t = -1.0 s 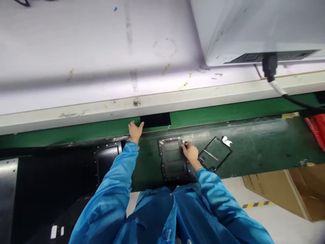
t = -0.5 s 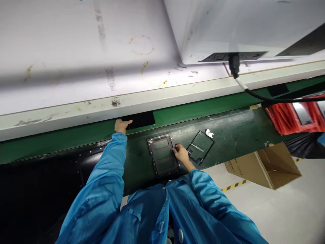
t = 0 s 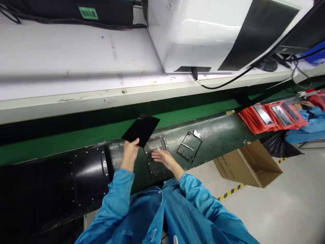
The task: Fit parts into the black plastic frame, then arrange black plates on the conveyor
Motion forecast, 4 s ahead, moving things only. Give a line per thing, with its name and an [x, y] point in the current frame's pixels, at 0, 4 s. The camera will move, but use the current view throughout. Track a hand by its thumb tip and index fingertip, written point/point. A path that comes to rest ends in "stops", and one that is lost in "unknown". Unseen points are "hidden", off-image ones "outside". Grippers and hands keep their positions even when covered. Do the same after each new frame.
glossy black sheet: [141, 130] [159, 144]
left hand: [140, 138]/[134, 134] [149, 142]/[148, 140]
right hand: [157, 147]/[154, 152] [164, 139]/[165, 136]

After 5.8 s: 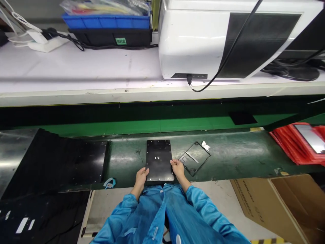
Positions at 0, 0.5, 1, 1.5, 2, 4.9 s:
black cover plate with studs: [159, 160] [159, 161] [161, 160] [181, 156] [193, 157] [193, 157]
thin black rectangular frame: [194, 159] [194, 159] [196, 156] [212, 152] [217, 151] [217, 151]
metal tweezers: [191, 157] [191, 157] [191, 157] [207, 157] [210, 156] [210, 156]
left hand: [151, 168]/[149, 171] [147, 169]/[146, 166] [153, 170]/[149, 164] [175, 168]/[175, 161] [158, 173]/[159, 177] [88, 204]/[89, 202]

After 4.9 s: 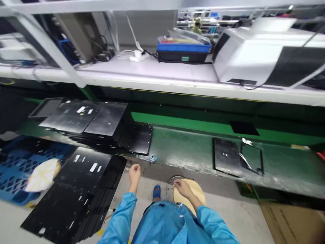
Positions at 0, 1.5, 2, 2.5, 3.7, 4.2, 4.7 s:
black slotted plastic frame: hidden hidden hidden hidden [158, 137] [168, 144] [179, 142]
black cover plate with studs: [141, 139] [141, 135] [148, 132] [155, 128] hidden [150, 135] [151, 129]
left hand: [141, 168]/[140, 167] [144, 143]/[141, 138] unknown
right hand: [177, 186]/[174, 186] [149, 135]/[152, 138] unknown

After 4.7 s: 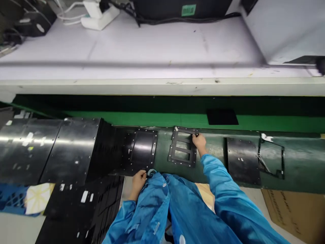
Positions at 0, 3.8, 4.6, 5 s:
black slotted plastic frame: [183, 146] [189, 138] stops
glossy black sheet: [222, 117] [169, 155] [186, 148] [183, 149]
right hand: [195, 136]/[199, 135] [197, 155]/[190, 158] [193, 147]/[194, 146] [187, 143]/[190, 144]

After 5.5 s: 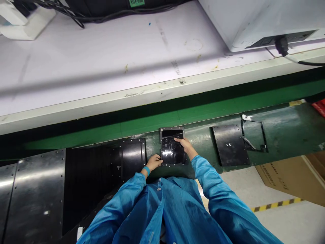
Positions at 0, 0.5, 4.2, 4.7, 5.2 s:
glossy black sheet: [173, 147] [171, 147] [159, 146] [162, 153] [165, 159]
left hand: [163, 160]/[160, 159] [164, 160]/[161, 159] [158, 146]/[156, 140] [159, 144]/[155, 138] [138, 167]/[133, 160]

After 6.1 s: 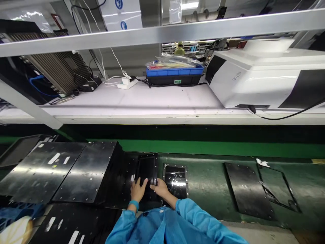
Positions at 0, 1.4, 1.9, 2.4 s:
black cover plate with studs: [147, 170] [171, 189] [172, 188] [210, 192]
left hand: [146, 180]/[139, 178] [164, 189]/[162, 186] [164, 192]/[163, 188] [201, 202]/[200, 198]
right hand: [150, 187]/[153, 185] [187, 192]/[187, 191] [184, 184]/[186, 189] [230, 181]/[228, 191]

